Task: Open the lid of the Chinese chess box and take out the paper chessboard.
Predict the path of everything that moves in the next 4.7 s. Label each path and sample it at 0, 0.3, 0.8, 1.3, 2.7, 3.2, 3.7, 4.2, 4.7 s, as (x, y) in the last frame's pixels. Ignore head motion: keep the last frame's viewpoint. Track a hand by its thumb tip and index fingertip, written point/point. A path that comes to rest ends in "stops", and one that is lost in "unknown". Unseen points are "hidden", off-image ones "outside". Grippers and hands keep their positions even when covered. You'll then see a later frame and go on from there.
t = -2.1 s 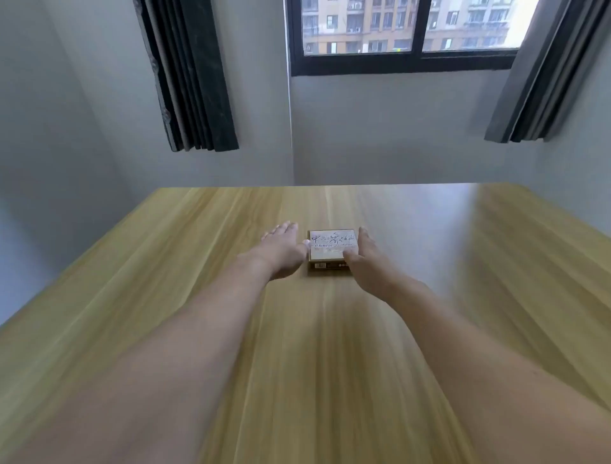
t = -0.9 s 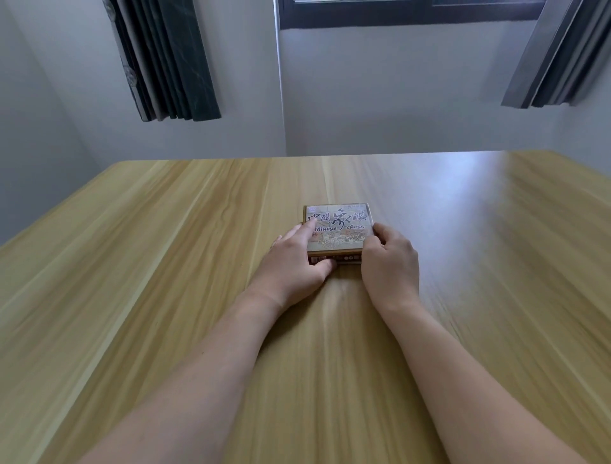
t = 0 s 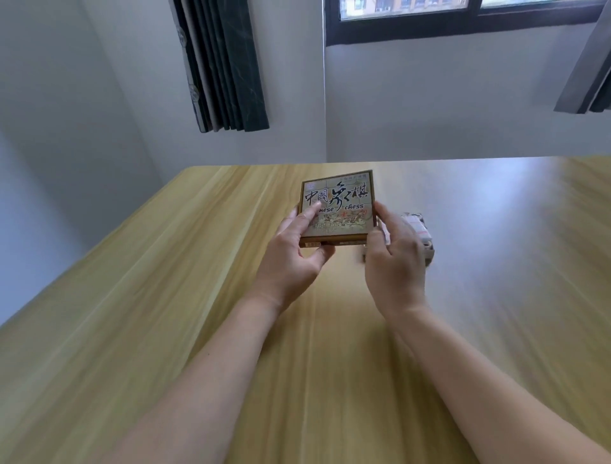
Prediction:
printed Chinese chess box lid: (337, 208) (229, 222) (171, 202) (176, 210) stops
folded paper chessboard with red lines: (414, 228) (414, 228) (414, 228) hidden (394, 231) (395, 233) (396, 209) (287, 223) (168, 232)
left hand: (334, 246)/(323, 201) (226, 253)/(216, 217) (168, 226)/(160, 199) (157, 225)/(160, 205) (382, 213)/(378, 204) (382, 221)/(382, 218) (379, 198)/(385, 182) (257, 218)/(256, 211) (123, 236)/(133, 224)
right hand: (377, 231)/(370, 201) (256, 247)/(252, 212) (198, 223)/(193, 193) (195, 228)/(205, 202) (435, 225)/(438, 215) (429, 233)/(431, 217) (428, 215)/(420, 217) (315, 222)/(310, 216) (192, 223)/(182, 218)

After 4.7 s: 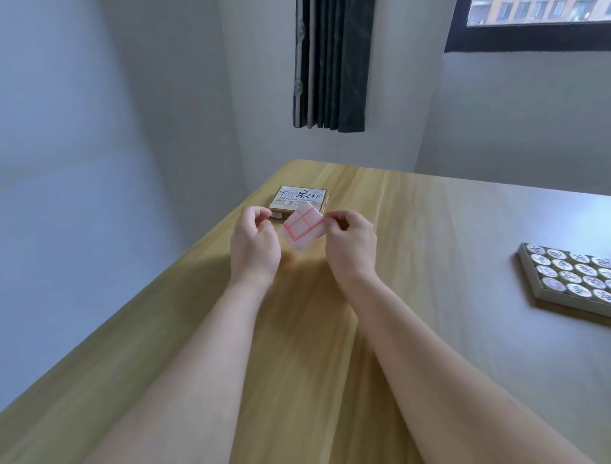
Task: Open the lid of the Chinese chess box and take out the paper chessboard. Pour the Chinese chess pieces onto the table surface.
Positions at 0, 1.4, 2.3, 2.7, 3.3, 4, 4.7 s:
folded paper chessboard with red lines: (305, 226) (291, 244) stops
white cardboard box tray: (570, 279) (559, 281) (561, 262) (594, 265) outside outside (608, 263)
left hand: (263, 221)/(273, 211) (547, 253)/(521, 247) (544, 234)/(561, 217) (610, 227)/outside outside outside outside
right hand: (333, 221)/(323, 213) outside outside outside outside outside outside

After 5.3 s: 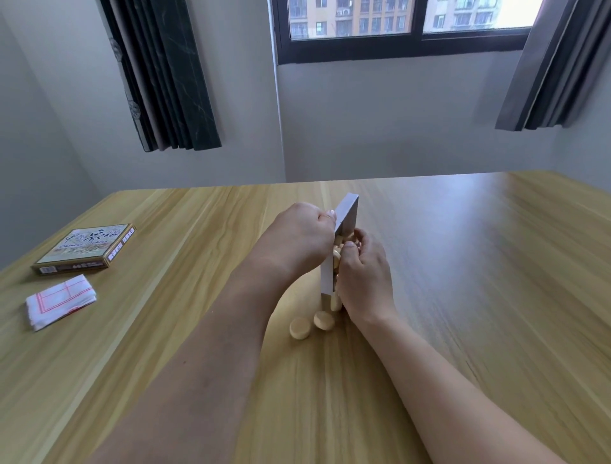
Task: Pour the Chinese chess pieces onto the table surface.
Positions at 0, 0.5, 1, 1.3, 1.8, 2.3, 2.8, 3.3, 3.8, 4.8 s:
white cardboard box tray: (337, 241) (338, 239) (335, 239) (333, 234) (336, 215) (328, 207) (286, 198) (200, 248) (117, 320) (0, 353)
left hand: (331, 207)/(322, 240) (314, 217)/(314, 236) (314, 214)/(307, 239) (312, 209)/(310, 231) (308, 195)/(310, 207) (298, 189)/(299, 201) (235, 196)/(235, 227) (58, 252)/(94, 260) outside (169, 325)/(172, 296)
right hand: (352, 240)/(341, 230) (345, 246)/(337, 232) (343, 250)/(338, 233) (341, 253)/(332, 238) (341, 252)/(343, 228) (339, 250)/(338, 227) (323, 244)/(325, 208) (169, 299)/(187, 253) (46, 362)/(54, 316) (290, 291)/(281, 261)

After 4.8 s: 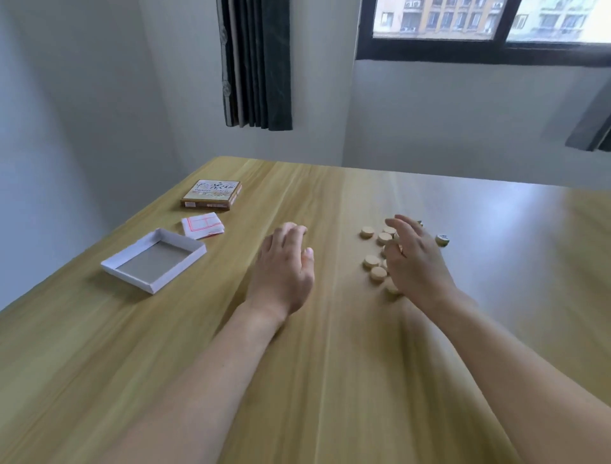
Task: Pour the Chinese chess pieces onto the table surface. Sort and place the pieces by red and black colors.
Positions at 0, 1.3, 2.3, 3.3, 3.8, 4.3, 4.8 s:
round wooden piece, red 士: (393, 289) (393, 289) (393, 289) (393, 289) (393, 289) (412, 298) (434, 297)
round wooden piece, red 马: (378, 275) (378, 275) (378, 275) (378, 275) (380, 276) (383, 277) (399, 285)
left hand: (306, 248)/(303, 232) (415, 235)/(415, 217) (410, 216)/(407, 211) (370, 246)/(375, 233) (384, 281)/(384, 269) (380, 275)/(379, 269) (388, 268)/(370, 273)
right hand: (393, 241)/(385, 221) (448, 236)/(441, 231) (433, 237)/(428, 222) (441, 275)/(438, 249) (411, 301)/(405, 281) (404, 294)/(403, 290) (424, 279)/(423, 275)

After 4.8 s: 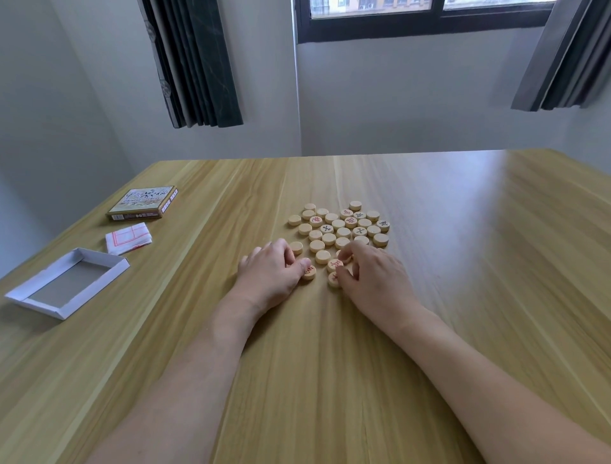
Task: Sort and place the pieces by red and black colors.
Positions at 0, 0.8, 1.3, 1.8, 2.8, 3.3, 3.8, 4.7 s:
round wooden piece, black 马: (357, 251) (357, 251) (357, 251) (355, 258) (354, 268) stops
left hand: (308, 255)/(290, 263) (300, 236)/(300, 245) (305, 231)/(309, 232) (322, 255)/(325, 249) (313, 237)/(317, 237) (317, 245)/(317, 237) (313, 239)/(307, 238) (300, 226)/(303, 225)
right hand: (339, 262)/(339, 257) (374, 238)/(375, 241) (377, 231)/(368, 221) (366, 250)/(357, 244) (373, 231)/(368, 233) (378, 229)/(367, 224) (379, 228)/(380, 229) (371, 222)/(374, 224)

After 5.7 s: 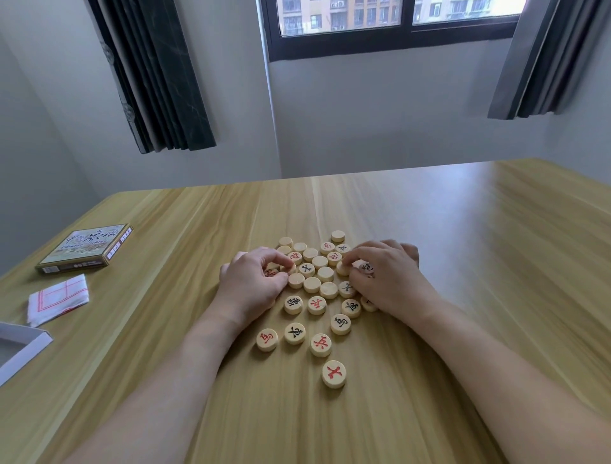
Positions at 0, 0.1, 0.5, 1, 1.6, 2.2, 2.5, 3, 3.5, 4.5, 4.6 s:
round wooden piece, red character: (312, 284) (312, 284) (312, 284) (312, 284) (312, 284) (312, 284) (314, 288) (311, 286) (312, 292) (316, 298) (316, 298)
round wooden piece, red character: (326, 274) (326, 274) (326, 274) (326, 274) (326, 274) (326, 274) (331, 280) (336, 277) (332, 289) stops
left hand: (288, 271)/(293, 265) (292, 269)/(292, 266) (281, 258)/(281, 261) (304, 279)/(302, 274) (294, 264)/(294, 269) (302, 267)/(303, 266) (321, 282)/(312, 278) (316, 282)/(315, 276) (311, 270)/(306, 277) (281, 243)/(292, 240) (282, 243)/(291, 238)
right hand: (348, 261)/(340, 261) (347, 264)/(341, 267) (339, 264)/(338, 259) (361, 253)/(346, 255) (322, 294)/(331, 293) (331, 264)/(319, 267) (328, 272)/(327, 271) (332, 259)/(331, 268) (365, 245)/(358, 237) (340, 237)/(329, 222) (342, 233)/(332, 217)

